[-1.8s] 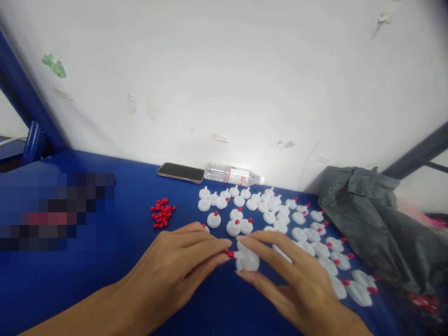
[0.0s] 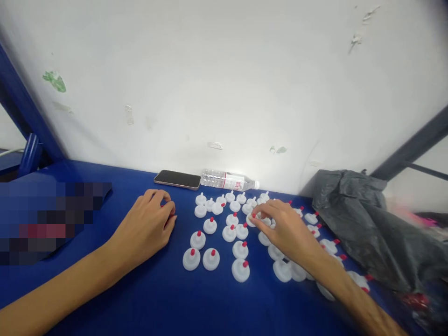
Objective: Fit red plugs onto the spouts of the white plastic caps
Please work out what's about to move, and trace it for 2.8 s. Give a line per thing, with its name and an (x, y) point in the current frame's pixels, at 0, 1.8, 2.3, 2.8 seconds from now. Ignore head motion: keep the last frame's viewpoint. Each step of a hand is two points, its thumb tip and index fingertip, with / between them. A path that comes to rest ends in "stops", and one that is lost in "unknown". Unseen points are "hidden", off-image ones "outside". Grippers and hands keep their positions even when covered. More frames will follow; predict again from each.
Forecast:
white plastic spout cap: (265, 238) (230, 260) (245, 245) (257, 234)
right hand: (253, 217)/(252, 219) (227, 276)/(221, 268) unknown

